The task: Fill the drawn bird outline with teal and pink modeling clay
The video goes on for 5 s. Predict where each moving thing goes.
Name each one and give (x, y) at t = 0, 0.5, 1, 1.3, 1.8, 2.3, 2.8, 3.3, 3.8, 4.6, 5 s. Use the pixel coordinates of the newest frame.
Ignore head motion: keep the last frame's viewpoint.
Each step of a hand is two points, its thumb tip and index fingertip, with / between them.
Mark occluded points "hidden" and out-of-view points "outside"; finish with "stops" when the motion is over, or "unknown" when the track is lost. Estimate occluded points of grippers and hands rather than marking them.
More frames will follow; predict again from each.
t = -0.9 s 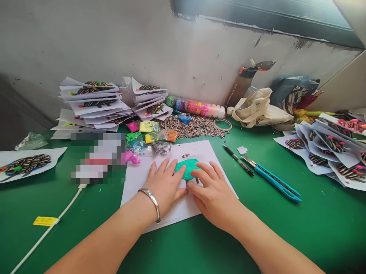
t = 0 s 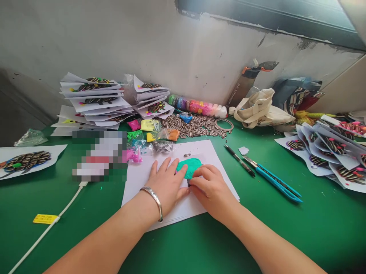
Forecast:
left hand: (186, 187)/(186, 168) (187, 187)/(186, 167) (186, 186)/(186, 167) (187, 187)/(187, 168) (186, 187)/(187, 166) (185, 181)/(188, 165) (186, 169)/(190, 163) (196, 169)/(202, 176) (192, 164)/(189, 170) (186, 158)/(182, 166) (186, 158)/(182, 166)
right hand: (194, 184)/(189, 187) (195, 185)/(190, 186) (196, 185)/(192, 190) (204, 178)/(198, 181) (200, 169)/(197, 167) (197, 169)/(194, 171) (198, 171)/(195, 172) (198, 178)/(190, 173) (201, 175)/(196, 164) (195, 186)/(190, 175) (196, 180)/(191, 169)

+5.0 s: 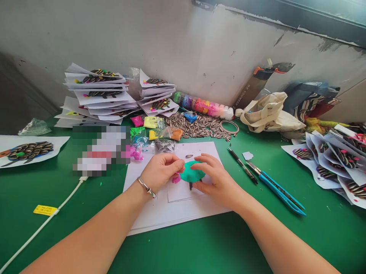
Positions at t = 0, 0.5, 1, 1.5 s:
right hand: (196, 183)/(192, 171) (195, 183)/(192, 174) (194, 184)/(192, 173) (197, 192)/(188, 190)

